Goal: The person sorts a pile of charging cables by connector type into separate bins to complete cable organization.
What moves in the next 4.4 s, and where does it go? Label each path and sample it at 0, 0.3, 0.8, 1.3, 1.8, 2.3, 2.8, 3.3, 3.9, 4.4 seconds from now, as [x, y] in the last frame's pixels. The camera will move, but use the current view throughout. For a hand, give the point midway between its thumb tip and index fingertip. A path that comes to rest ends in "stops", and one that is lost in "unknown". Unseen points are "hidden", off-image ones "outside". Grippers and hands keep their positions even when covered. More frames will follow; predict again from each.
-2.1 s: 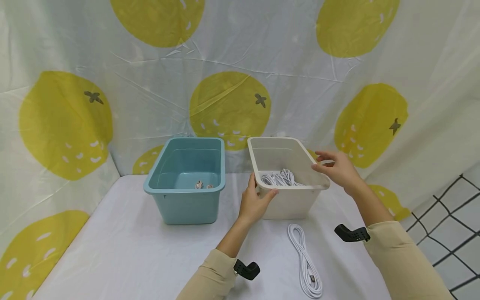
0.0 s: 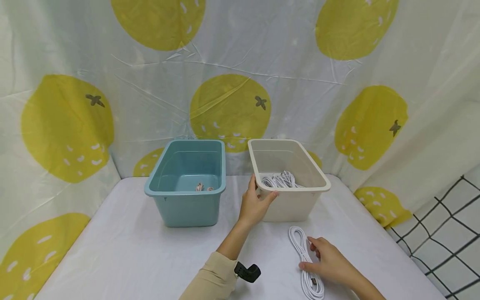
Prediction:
coiled white charging cable: [306, 262] [306, 263] [308, 261] [318, 249] [328, 237] [333, 226] [337, 207] [331, 198] [313, 174] [299, 162]
right hand: [308, 254] [305, 261] [308, 253] [316, 246] [325, 238] [330, 225] [335, 206] [327, 195] [313, 172] [302, 159]

